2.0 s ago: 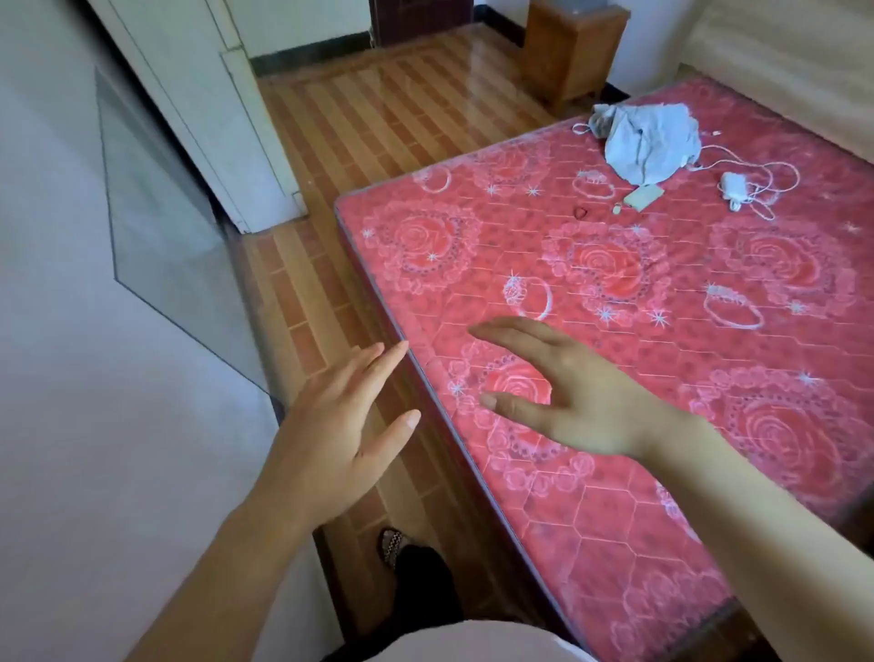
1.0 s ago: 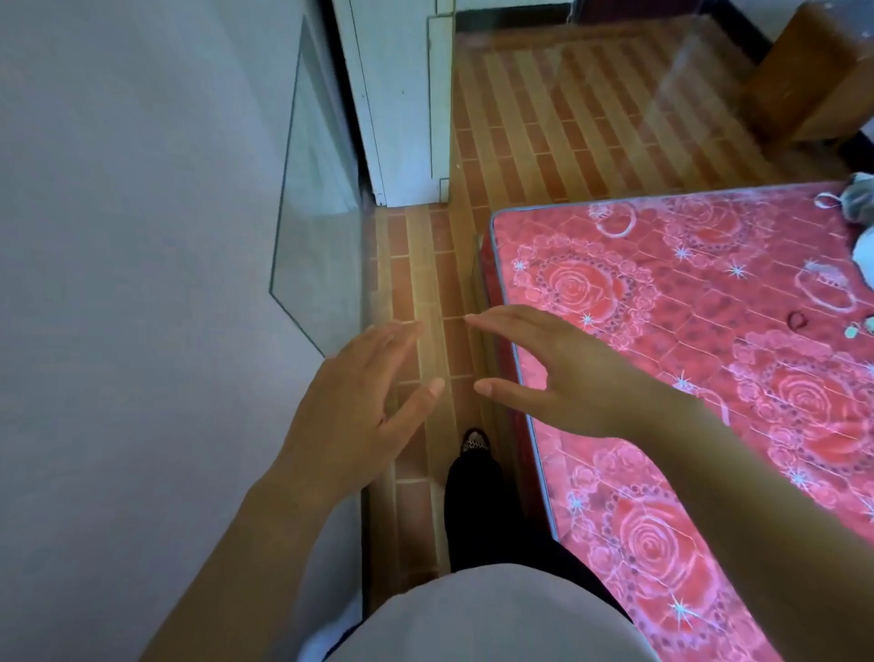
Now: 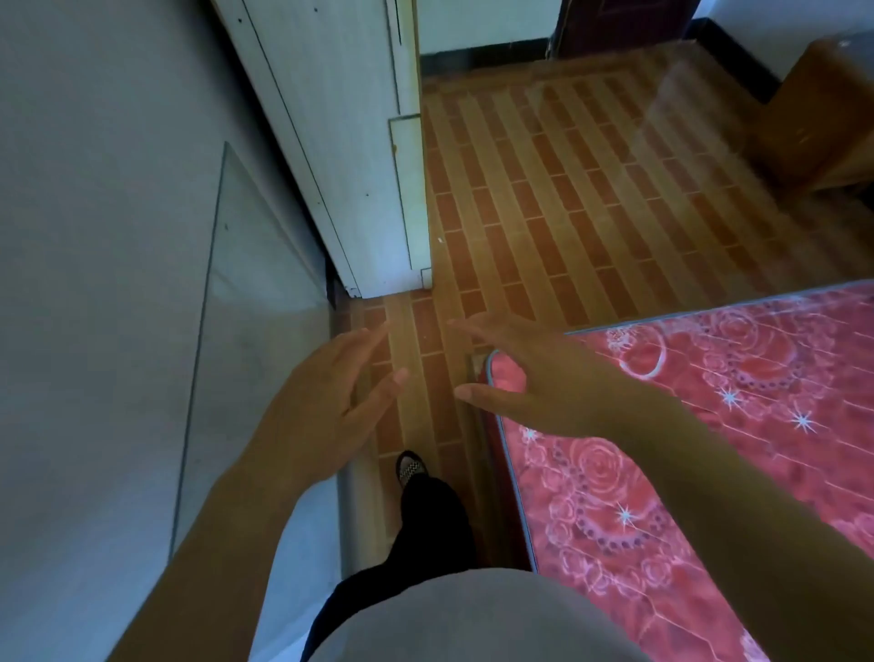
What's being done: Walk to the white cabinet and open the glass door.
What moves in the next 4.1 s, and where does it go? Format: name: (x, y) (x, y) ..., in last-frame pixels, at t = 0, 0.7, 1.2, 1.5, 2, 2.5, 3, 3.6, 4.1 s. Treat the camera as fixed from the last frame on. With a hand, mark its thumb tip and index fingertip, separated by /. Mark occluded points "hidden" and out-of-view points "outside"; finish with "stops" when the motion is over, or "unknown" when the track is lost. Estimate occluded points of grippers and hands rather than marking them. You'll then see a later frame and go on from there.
left hand: (403, 375)/(392, 318) (386, 108)/(388, 112) outside outside outside outside outside outside outside
right hand: (456, 390)/(444, 318) (406, 136)/(405, 113) outside outside outside outside outside outside outside

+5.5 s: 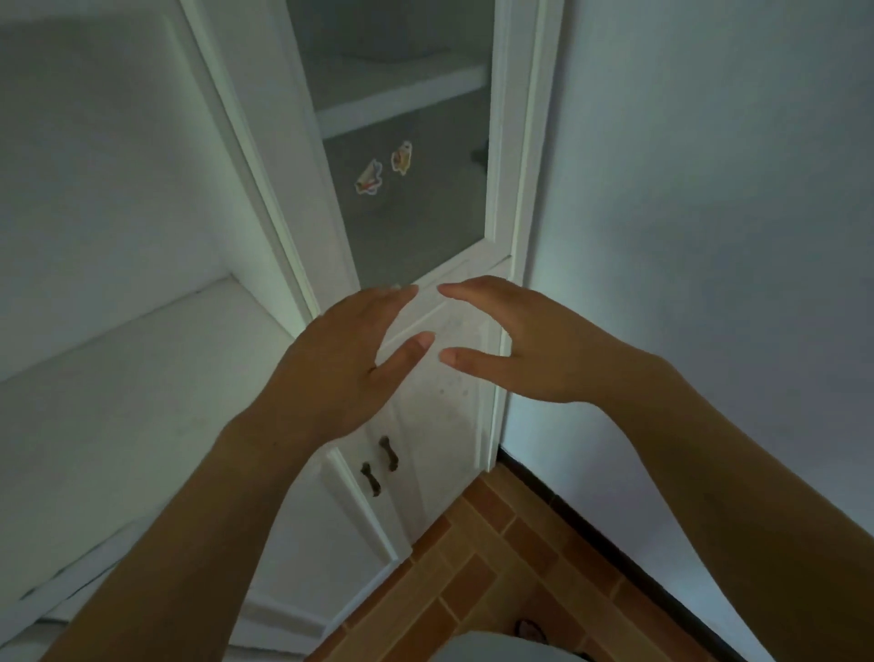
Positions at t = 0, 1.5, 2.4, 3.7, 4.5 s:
white-framed glass cabinet door: (403, 130) (403, 130) (403, 130) outside outside
left hand: (435, 331)/(422, 284) outside unknown
right hand: (441, 342)/(435, 284) outside outside outside unknown

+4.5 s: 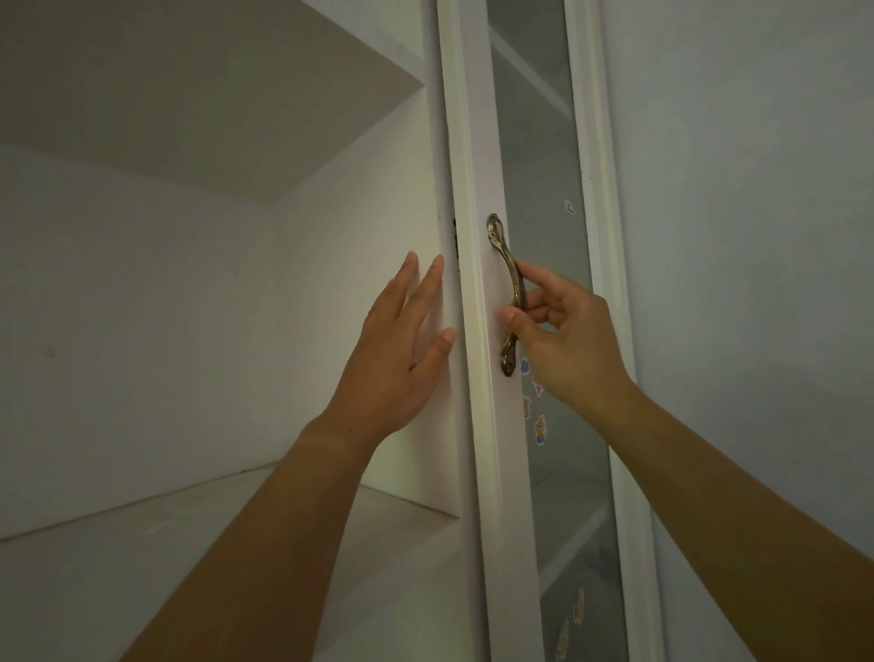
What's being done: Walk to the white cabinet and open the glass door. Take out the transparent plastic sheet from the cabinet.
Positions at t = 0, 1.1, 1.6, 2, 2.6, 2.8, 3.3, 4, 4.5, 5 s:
white-framed glass cabinet door: (549, 307) (552, 307) (555, 310) (559, 312) (590, 308) (595, 309) (667, 295) (813, 282) outside outside
left hand: (457, 322)/(440, 255) (459, 324)/(442, 255) (457, 325)/(442, 255) (458, 327)/(442, 257) (473, 320)/(442, 247) (496, 305)/(468, 227) (690, 245)/(664, 151) outside outside outside
right hand: (498, 303)/(508, 252) (506, 302)/(515, 252) (512, 304)/(521, 254) (519, 303)/(528, 253) (579, 299)/(586, 244) (587, 298)/(598, 242) (705, 288)/(700, 231) outside outside outside

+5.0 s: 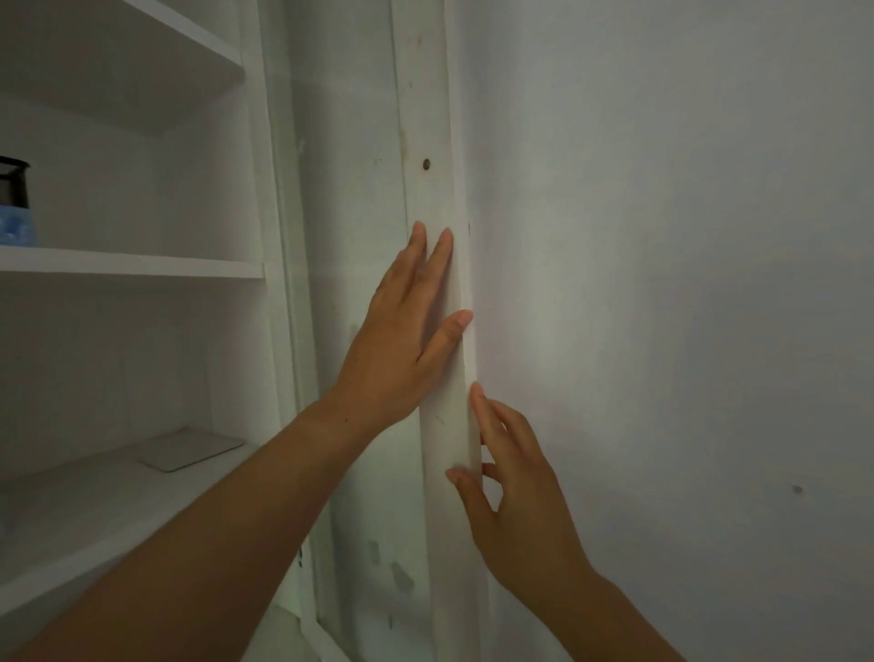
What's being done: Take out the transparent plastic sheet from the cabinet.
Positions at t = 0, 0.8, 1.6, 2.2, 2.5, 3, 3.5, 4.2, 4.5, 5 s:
white-framed glass cabinet door: (371, 287) (399, 292) (401, 296) (390, 322) stops
transparent L-shaped plastic sheet: (180, 426) (180, 426) (180, 426) (180, 426) (180, 426) (180, 426) (180, 426) (180, 426) (174, 419) (158, 433)
left hand: (475, 307)/(444, 231) (520, 336)/(494, 271) (499, 385)/(489, 325) (279, 486)/(288, 440) (169, 507)/(181, 461) (95, 479)/(109, 437) (120, 409)/(121, 383) (114, 397)/(97, 368) (111, 394)/(97, 364) (101, 380)/(83, 353)
right hand: (445, 458)/(475, 388) (500, 458)/(519, 400) (505, 442)/(520, 387) (337, 487)/(340, 429) (228, 505)/(233, 450) (131, 480)/(139, 431) (149, 401)/(158, 365) (143, 369)/(152, 343) (142, 371)/(152, 346) (137, 368)/(131, 345)

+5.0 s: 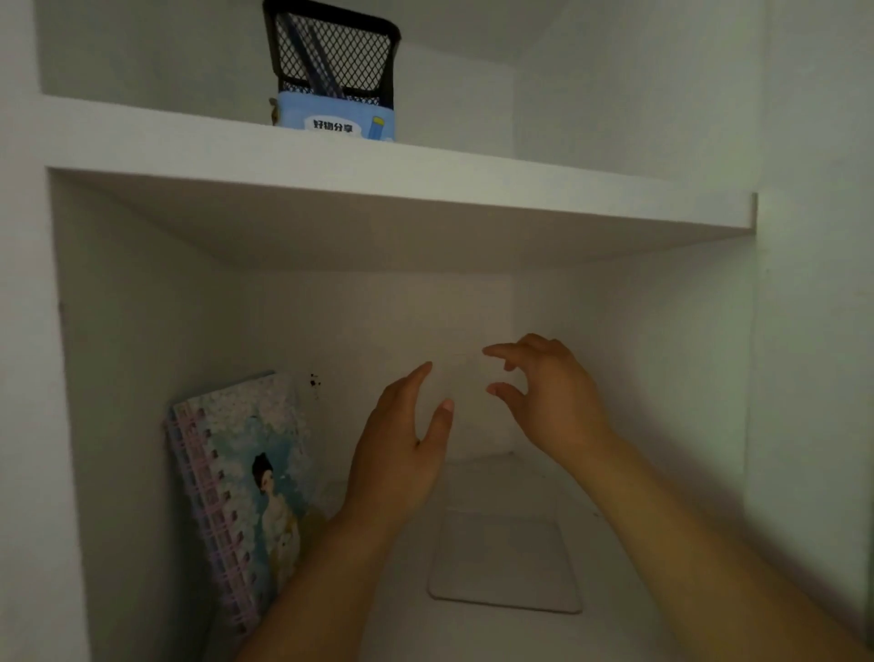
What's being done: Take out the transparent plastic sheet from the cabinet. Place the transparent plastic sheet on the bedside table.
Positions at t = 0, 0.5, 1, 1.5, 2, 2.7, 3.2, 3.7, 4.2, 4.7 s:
transparent L-shaped plastic sheet: (503, 485) (551, 551) outside hidden hidden hidden hidden hidden hidden hidden
left hand: (448, 397)/(432, 352) (458, 459)/(450, 391) outside/(509, 507) unknown
right hand: (486, 380)/(482, 345) (522, 404)/(508, 367) (671, 516)/(640, 446) unknown

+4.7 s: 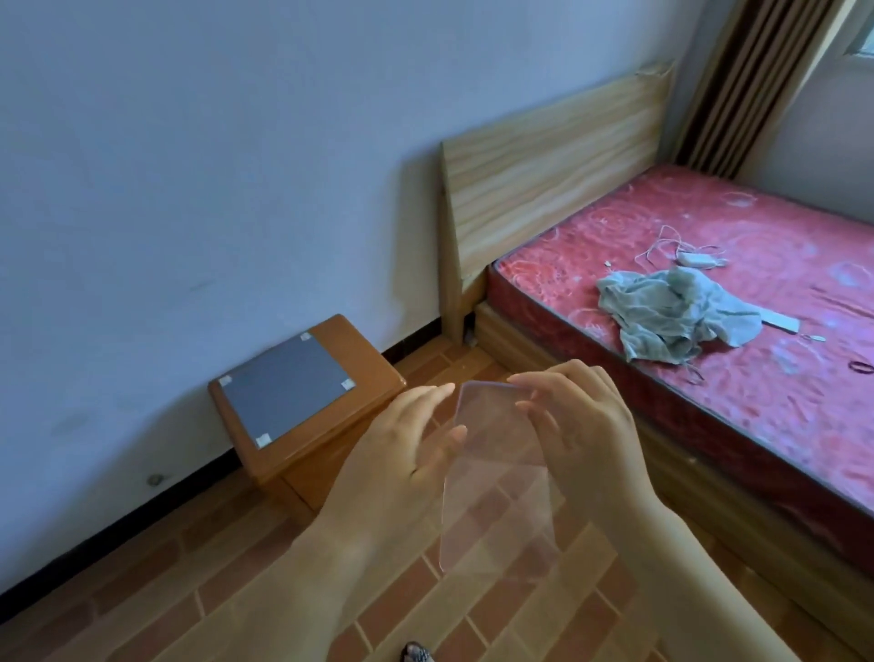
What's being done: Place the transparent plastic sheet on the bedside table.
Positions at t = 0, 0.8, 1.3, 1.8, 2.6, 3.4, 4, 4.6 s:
transparent L-shaped plastic sheet: (497, 475) (381, 279) (352, 250) (341, 306) (339, 328) stops
left hand: (471, 424)/(463, 377) (360, 238)/(346, 223) (328, 222)/(314, 213) (319, 301)/(308, 298) (327, 343)/(316, 334) (345, 343)/(336, 330) (343, 352)/(335, 339) (348, 355)/(338, 342)
right hand: (528, 398)/(516, 380) (381, 224)/(368, 215) (341, 206)/(331, 201) (332, 274)/(323, 271) (328, 299)/(320, 294) (346, 313)/(341, 300) (350, 346)/(344, 333) (352, 350)/(345, 338)

